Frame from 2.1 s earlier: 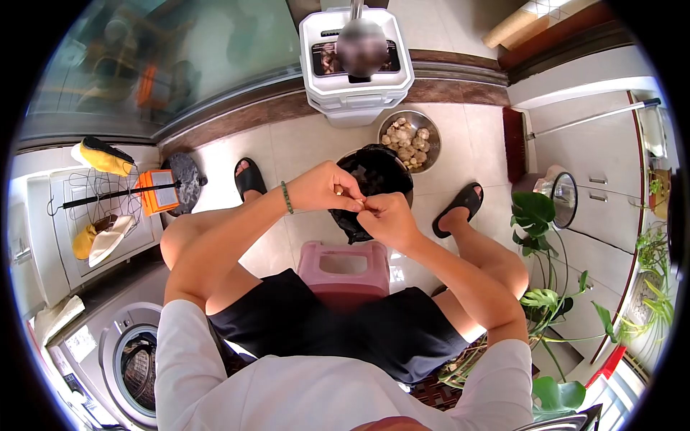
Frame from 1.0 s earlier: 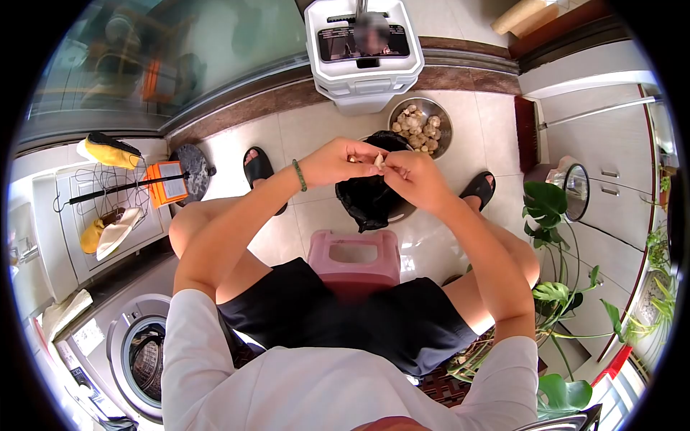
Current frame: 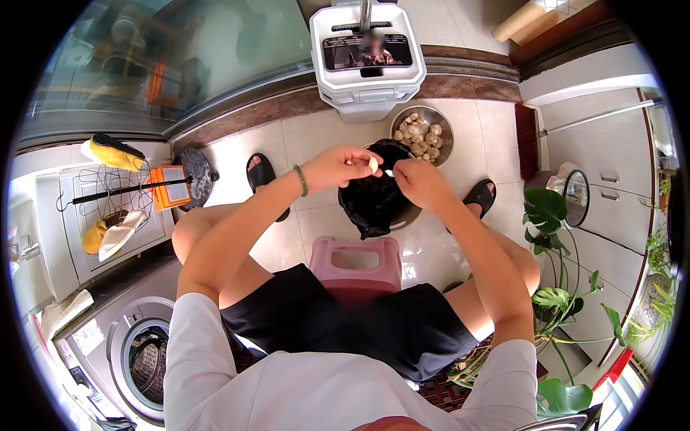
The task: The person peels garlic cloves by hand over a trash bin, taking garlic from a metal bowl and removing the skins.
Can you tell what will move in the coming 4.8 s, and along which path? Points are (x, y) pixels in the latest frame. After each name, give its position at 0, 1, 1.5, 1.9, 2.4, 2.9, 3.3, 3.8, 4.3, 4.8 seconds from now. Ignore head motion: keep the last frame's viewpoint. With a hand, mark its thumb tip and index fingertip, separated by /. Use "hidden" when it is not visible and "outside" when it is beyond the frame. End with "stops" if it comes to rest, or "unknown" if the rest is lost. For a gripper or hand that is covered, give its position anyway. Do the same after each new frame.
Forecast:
garlic clove: (373, 164) (379, 160) (384, 164) (383, 163) (381, 143) (380, 153) (383, 160) (383, 161) (374, 146) (378, 152)
left hand: (372, 171)/(381, 166) (376, 156)/(383, 163) (378, 163)/(385, 167) (381, 166)/(391, 160) (375, 141)/(384, 144) (376, 157)/(382, 151) (379, 164)/(384, 160) (377, 164)/(380, 160) (371, 148)/(373, 148) (375, 156)/(379, 146)
right hand: (397, 173)/(398, 173) (389, 168)/(389, 162) (394, 171)/(394, 167) (397, 166)/(397, 164) (391, 180)/(390, 177) (395, 161)/(394, 146) (393, 165)/(392, 159) (389, 165)/(393, 161) (380, 182)/(382, 176) (385, 171)/(389, 166)

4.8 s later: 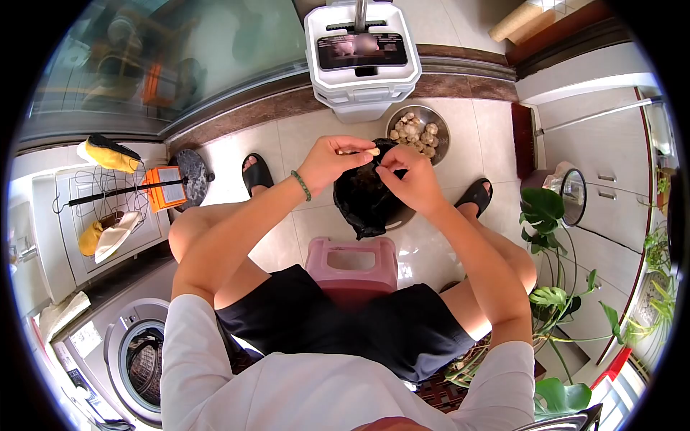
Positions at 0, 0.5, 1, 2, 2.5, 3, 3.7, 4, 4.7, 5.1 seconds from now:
garlic clove: (373, 152) (376, 156) (379, 154) (377, 152) (377, 155) (377, 154) (382, 162) (384, 168) (376, 159) (375, 164)
left hand: (370, 155)/(374, 146) (374, 163)/(377, 153) (373, 158)/(377, 151) (371, 155)/(377, 149) (373, 159)/(377, 151) (374, 164)/(381, 153) (382, 169)/(393, 163) (380, 168)/(389, 165) (372, 163)/(385, 156) (372, 175)/(382, 161)
right hand: (380, 170)/(385, 166) (389, 163)/(388, 160) (390, 159)/(387, 160) (389, 171)/(387, 167) (388, 160)/(384, 152) (386, 163)/(390, 159) (392, 172)/(402, 172) (388, 175)/(401, 180) (391, 182)/(393, 179) (386, 173)/(390, 171)

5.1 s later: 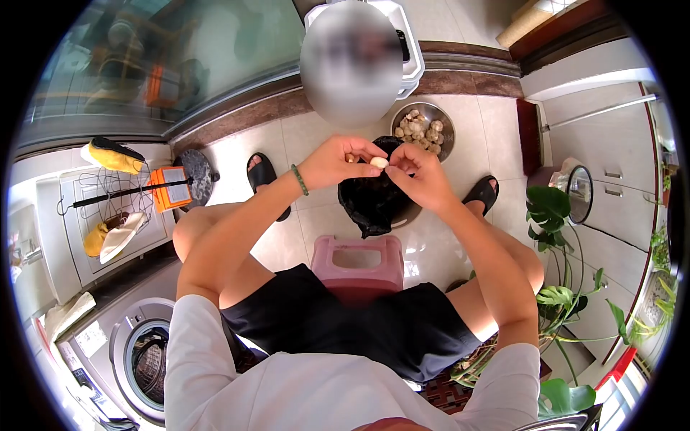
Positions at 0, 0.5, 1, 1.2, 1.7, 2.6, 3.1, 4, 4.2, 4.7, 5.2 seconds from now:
garlic clove: (378, 162) (383, 161) (375, 150) (375, 147) (381, 155) (381, 157) (385, 152) (386, 157) stops
left hand: (376, 173)/(385, 158) (380, 168)/(387, 160) (375, 156)/(380, 152) (375, 153)/(380, 148) (379, 159)/(386, 158) (382, 160)/(396, 151) (380, 162)/(393, 145) (383, 170)/(392, 155) (382, 169)/(391, 155) (379, 165)/(387, 155) (379, 164)/(387, 156)
right hand: (390, 171)/(394, 169) (390, 166)/(391, 168) (384, 175)/(387, 173) (387, 181)/(389, 178) (391, 162)/(393, 151) (392, 162)/(390, 158) (400, 157)/(394, 150) (394, 167)/(405, 149) (393, 168)/(401, 152) (389, 168)/(394, 153) (389, 169)/(392, 154)

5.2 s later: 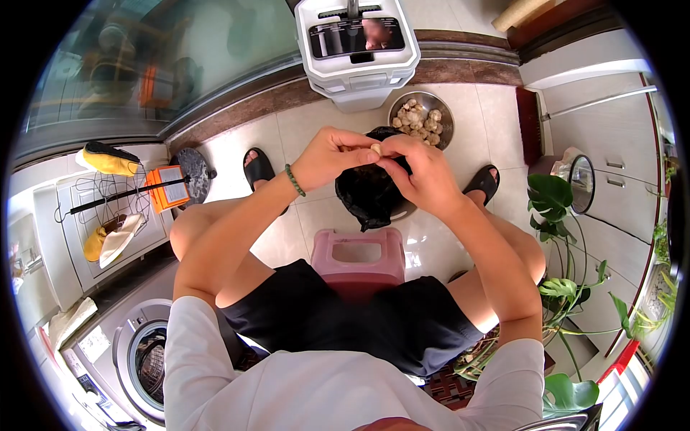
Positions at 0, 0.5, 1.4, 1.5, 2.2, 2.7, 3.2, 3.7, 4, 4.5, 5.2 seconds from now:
left hand: (374, 156)/(383, 148) (376, 156)/(386, 146) (381, 166)/(388, 139) (381, 167)/(389, 139) (379, 160)/(387, 134) (378, 151)/(384, 144) (378, 154)/(388, 151) (380, 153)/(388, 150) (381, 152)/(386, 152) (382, 148)/(391, 139) (380, 150)/(391, 140)
right hand: (384, 161)/(388, 146) (386, 161)/(390, 141) (395, 153)/(400, 150) (397, 152)/(402, 149) (393, 148)/(398, 142) (389, 162)/(393, 146) (388, 165)/(391, 147) (389, 163)/(390, 144) (389, 163)/(387, 145) (396, 153)/(400, 140) (392, 158)/(408, 134)

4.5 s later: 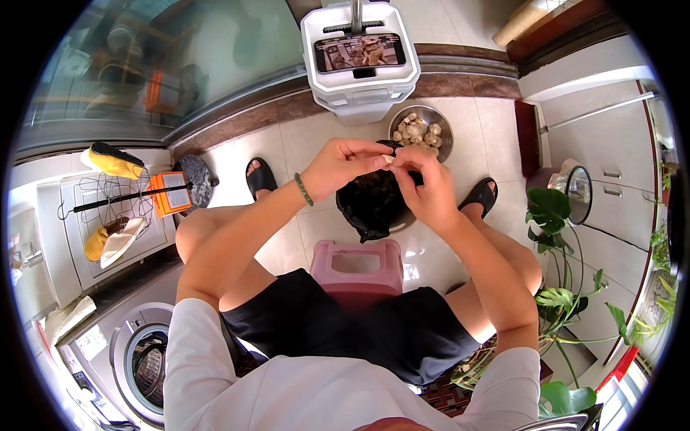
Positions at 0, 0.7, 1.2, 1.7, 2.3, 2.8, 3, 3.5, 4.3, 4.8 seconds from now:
left hand: (382, 162)/(391, 153) (380, 163)/(391, 154) (382, 164)/(386, 163) (382, 163)/(383, 164) stops
right hand: (395, 167)/(399, 154) (391, 171)/(407, 148) (389, 175)/(392, 154) (388, 173)/(387, 148) (388, 171)/(387, 148) stops

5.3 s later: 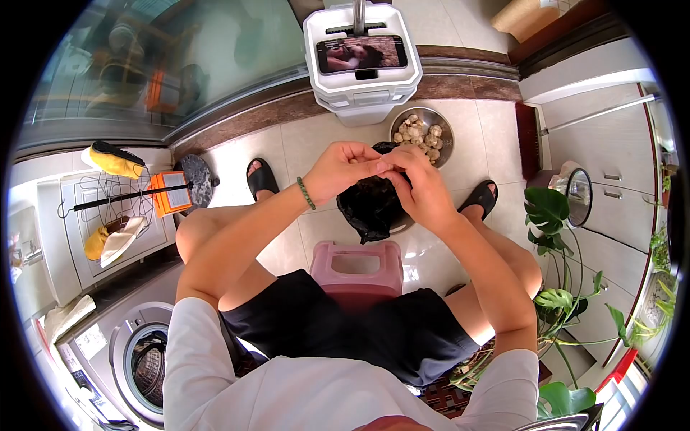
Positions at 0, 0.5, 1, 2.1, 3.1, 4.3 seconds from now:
right hand: (390, 173)/(386, 158) (388, 177)/(389, 153) (388, 180)/(386, 151) (393, 171)/(396, 148) (392, 173)/(385, 154) (391, 176)/(381, 158)

